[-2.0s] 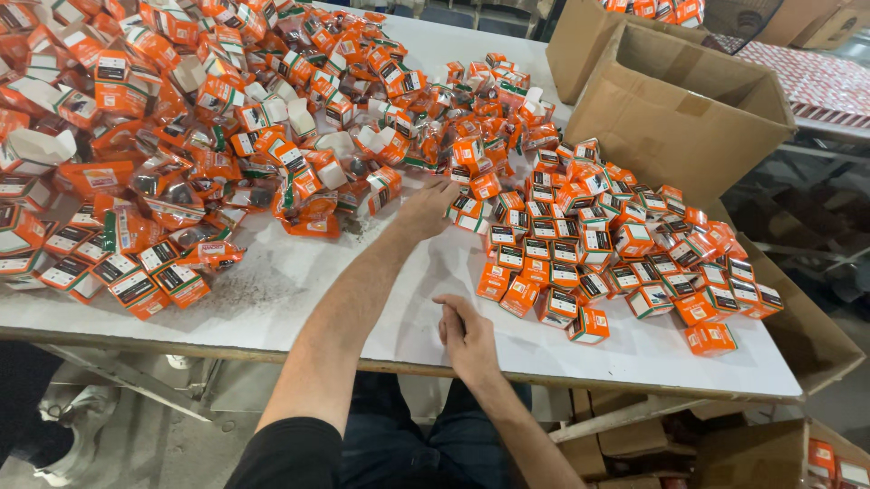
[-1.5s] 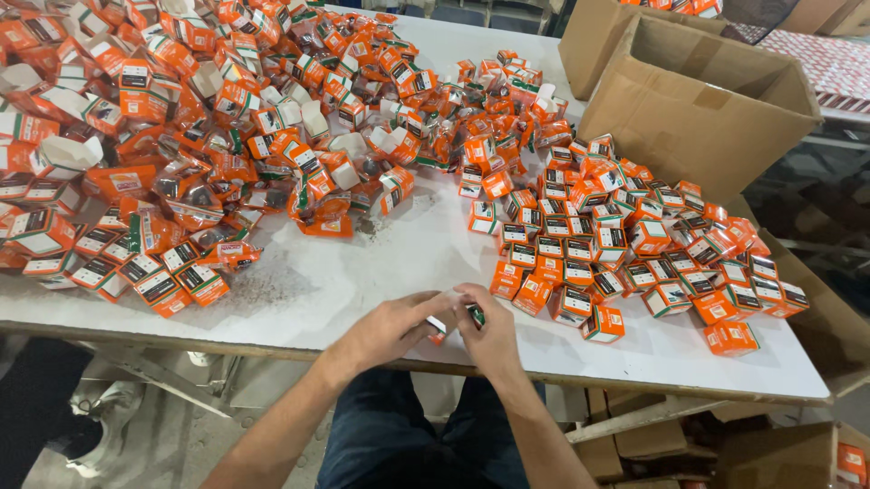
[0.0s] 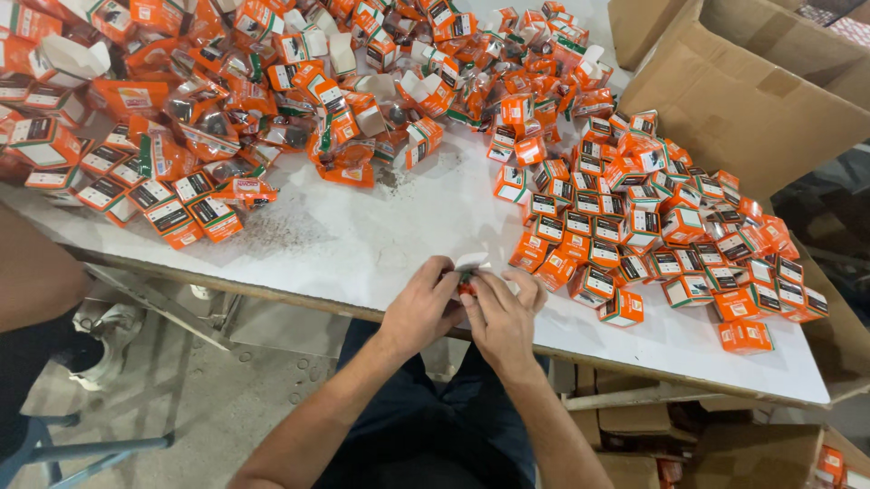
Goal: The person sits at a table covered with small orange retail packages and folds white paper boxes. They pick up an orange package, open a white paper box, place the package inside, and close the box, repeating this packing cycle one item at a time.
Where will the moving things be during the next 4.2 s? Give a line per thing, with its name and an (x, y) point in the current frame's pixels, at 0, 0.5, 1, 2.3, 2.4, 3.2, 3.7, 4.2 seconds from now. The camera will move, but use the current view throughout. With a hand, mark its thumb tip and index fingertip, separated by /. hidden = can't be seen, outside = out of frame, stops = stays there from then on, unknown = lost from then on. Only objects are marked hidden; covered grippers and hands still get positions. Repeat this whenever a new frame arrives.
small orange and white carton: (469, 276) (480, 281) (480, 293) hidden hidden hidden hidden hidden
small orange and white carton: (513, 185) (513, 185) (513, 185) (513, 185) (513, 185) (502, 183) (479, 297) (477, 293)
orange plastic packet: (348, 166) (348, 166) (348, 166) (367, 176) (407, 216) (482, 316) (505, 314) (511, 304)
left hand: (464, 310)/(460, 278) (462, 315)/(475, 286) (464, 326)/(469, 301) (387, 193)/(382, 174) (409, 229)/(416, 215) (503, 190)/(514, 172) (484, 338)/(474, 291) (472, 315)/(458, 293)
right hand: (465, 297)/(474, 280) (507, 293)/(506, 278) (491, 298)/(511, 264) (517, 296)/(532, 275) (495, 300)/(506, 281) (464, 309)/(477, 299) (486, 311)/(502, 285) (502, 287)/(511, 272)

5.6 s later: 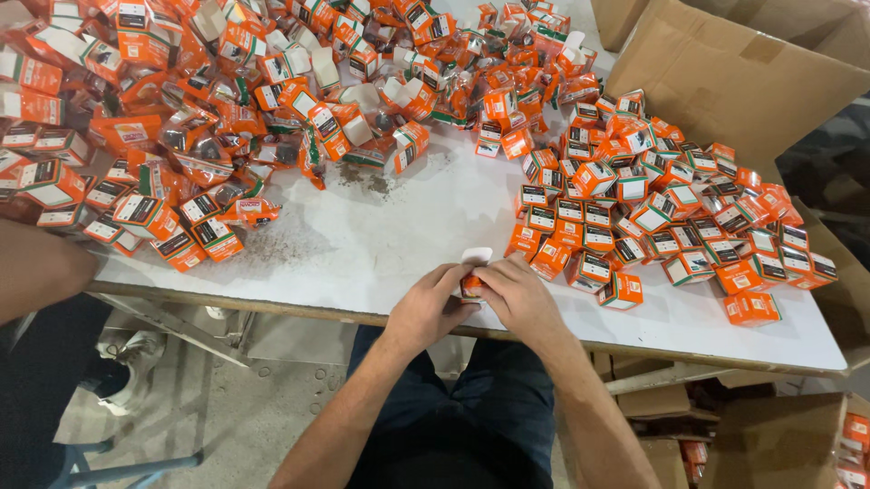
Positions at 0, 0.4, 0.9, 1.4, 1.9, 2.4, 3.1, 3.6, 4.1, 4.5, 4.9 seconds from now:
small orange and white carton: (473, 274) (474, 276) (479, 277) (479, 290) (477, 291) (523, 255) hidden hidden hidden hidden hidden
small orange and white carton: (408, 145) (408, 145) (408, 145) (408, 145) (408, 145) (408, 145) (408, 145) (412, 140) (438, 142) (467, 283) (459, 274)
orange plastic packet: (311, 160) (311, 160) (311, 160) (311, 160) (311, 160) (311, 160) (422, 220) (461, 298) (478, 295) (499, 299) (493, 294)
left hand: (475, 309)/(470, 267) (471, 310)/(463, 272) (468, 313)/(475, 287) (467, 312)/(459, 294) (466, 313)/(469, 293) (453, 284)/(457, 250) (413, 225)/(417, 204) (442, 126)/(396, 92) (447, 143)/(450, 117) (453, 312)/(471, 298) (445, 306)/(441, 291)
right hand: (478, 292)/(475, 275) (475, 291)/(482, 273) (501, 289)/(502, 267) (489, 303)/(482, 278) (483, 305)/(483, 292) (520, 285)/(543, 255) (462, 290)/(474, 254) (447, 307)/(453, 283) (466, 305)/(473, 299) (479, 297)/(493, 265) (485, 280)/(487, 268)

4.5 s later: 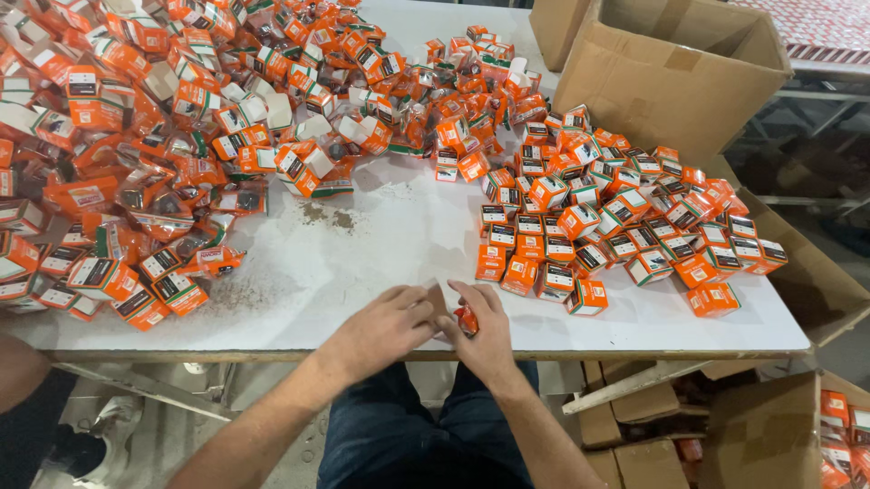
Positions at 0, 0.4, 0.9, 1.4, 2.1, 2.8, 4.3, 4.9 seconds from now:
orange plastic packet: (466, 319) (461, 314) (474, 308) (434, 304) (439, 306) hidden hidden hidden
small orange and white carton: (290, 163) (290, 163) (290, 163) (290, 163) (290, 163) (290, 163) (288, 150) (347, 244)
orange plastic packet: (333, 181) (333, 181) (333, 181) (333, 181) (333, 181) (333, 181) (334, 168) (393, 193)
left hand: (418, 338)/(434, 322) (411, 333)/(404, 318) (428, 331)/(422, 281) (428, 333)/(425, 285) (429, 339)/(434, 305) (433, 338)/(427, 316) (354, 172)/(328, 128) (356, 270)/(370, 236)
right hand: (446, 319)/(454, 286) (451, 302)/(451, 290) (452, 320)/(495, 287) (437, 322)/(440, 293) (444, 321)/(442, 292) (444, 332)/(438, 305) (481, 305)/(484, 292) (412, 248)/(401, 222)

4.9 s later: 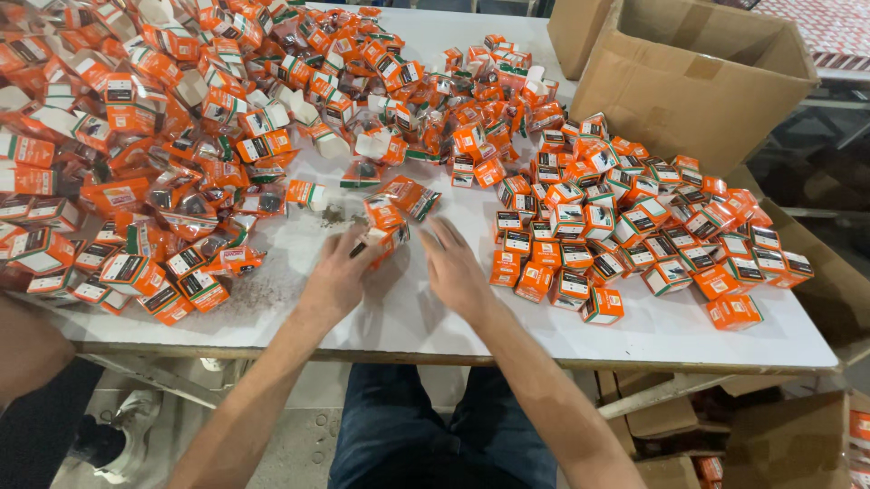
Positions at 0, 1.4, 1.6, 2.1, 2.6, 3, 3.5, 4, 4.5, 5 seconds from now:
small orange and white carton: (364, 247) (439, 311) (440, 311) (446, 311) (442, 307) (447, 305) (447, 302) (452, 300) (448, 303) (456, 318)
orange plastic packet: (411, 198) (479, 313) (477, 315) (468, 337) (461, 315) (449, 314) (447, 309) (450, 302) hidden hidden
left hand: (373, 273)/(387, 240) (445, 337)/(433, 302) (432, 310)/(428, 305) (446, 332)/(434, 298) (449, 339)/(443, 286) (452, 336)/(443, 298) (446, 336)/(439, 301) (447, 335)/(448, 309) (447, 337)/(443, 301) (449, 338)/(436, 310)
right hand: (427, 253)/(417, 226) (462, 312)/(474, 289) (467, 301)/(479, 287) (463, 353)/(492, 311) (471, 346)/(464, 315) (449, 309)/(455, 293) (451, 327)/(453, 304) (469, 317)/(474, 290) (457, 321)/(453, 303) (466, 315)/(456, 299)

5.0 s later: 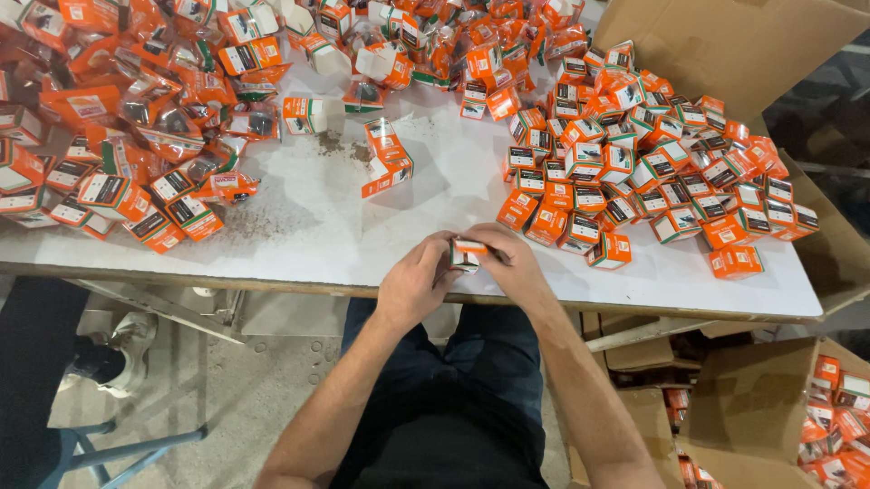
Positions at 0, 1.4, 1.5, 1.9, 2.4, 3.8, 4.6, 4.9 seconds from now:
small orange and white carton: (466, 254) (460, 252) (462, 251) (460, 246) (484, 134) stops
small orange and white carton: (304, 115) (304, 115) (304, 115) (304, 115) (304, 115) (303, 119) (269, 147) (462, 261)
orange plastic packet: (253, 124) (253, 124) (253, 124) (253, 124) (253, 124) hidden hidden (486, 260)
left hand: (459, 274)/(448, 245) (450, 273)/(452, 255) (446, 267)/(447, 252) (441, 265)/(445, 249) (447, 258)/(442, 226) (338, 150)/(305, 116) (309, 161)/(264, 137) (445, 286)/(451, 250)
right hand: (475, 252)/(466, 235) (473, 266)/(460, 250) (470, 266)/(459, 248) (462, 270)/(457, 245) (508, 246)/(526, 218) (424, 221)/(416, 210) (425, 274)/(434, 270) (468, 255)/(479, 247)

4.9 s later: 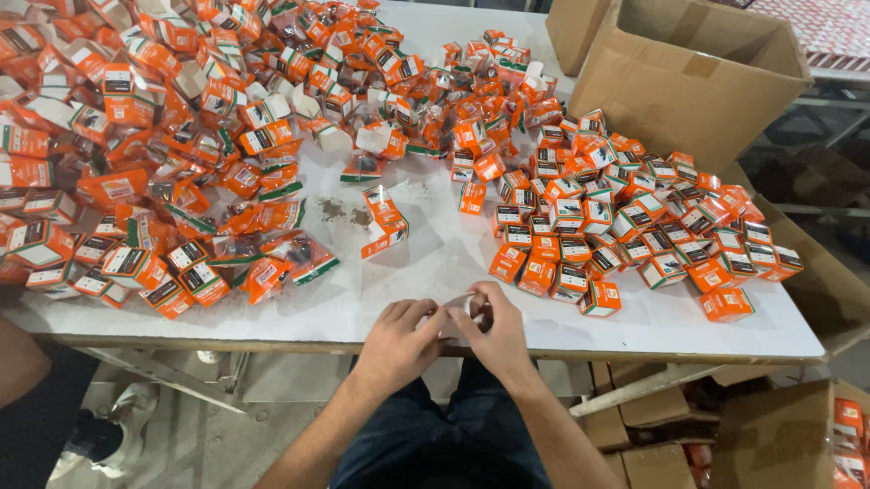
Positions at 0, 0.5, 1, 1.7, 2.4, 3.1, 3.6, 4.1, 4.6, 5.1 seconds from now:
small orange and white carton: (455, 316) (441, 307) (442, 309) (448, 297) (448, 301) (456, 309) (451, 308) (513, 266) hidden hidden
orange plastic packet: (480, 315) (465, 312) (448, 309) (445, 306) (446, 306) hidden hidden hidden hidden hidden
small orange and white carton: (385, 240) (385, 240) (385, 240) (385, 240) (385, 240) (385, 240) (385, 240) (385, 240) (405, 238) (405, 230)
orange plastic packet: (304, 257) (304, 257) (304, 257) (304, 257) (304, 257) (304, 257) (304, 257) (304, 252) (403, 299) hidden
left hand: (439, 343)/(442, 306) (425, 334)/(423, 315) (444, 334)/(438, 290) (450, 333)/(441, 302) (439, 332)/(442, 309) (450, 333)/(436, 302) (442, 333)/(442, 323) (329, 286)/(327, 259) (386, 289)/(386, 277) (420, 246)/(416, 204)
right hand: (461, 310)/(471, 302) (462, 297)/(461, 288) (445, 316)/(455, 307) (455, 319)/(459, 301) (462, 314)/(462, 291) (460, 323)/(456, 305) (456, 331)/(445, 309) (505, 281)/(528, 267) (405, 329)/(402, 281) (410, 358)/(390, 331)

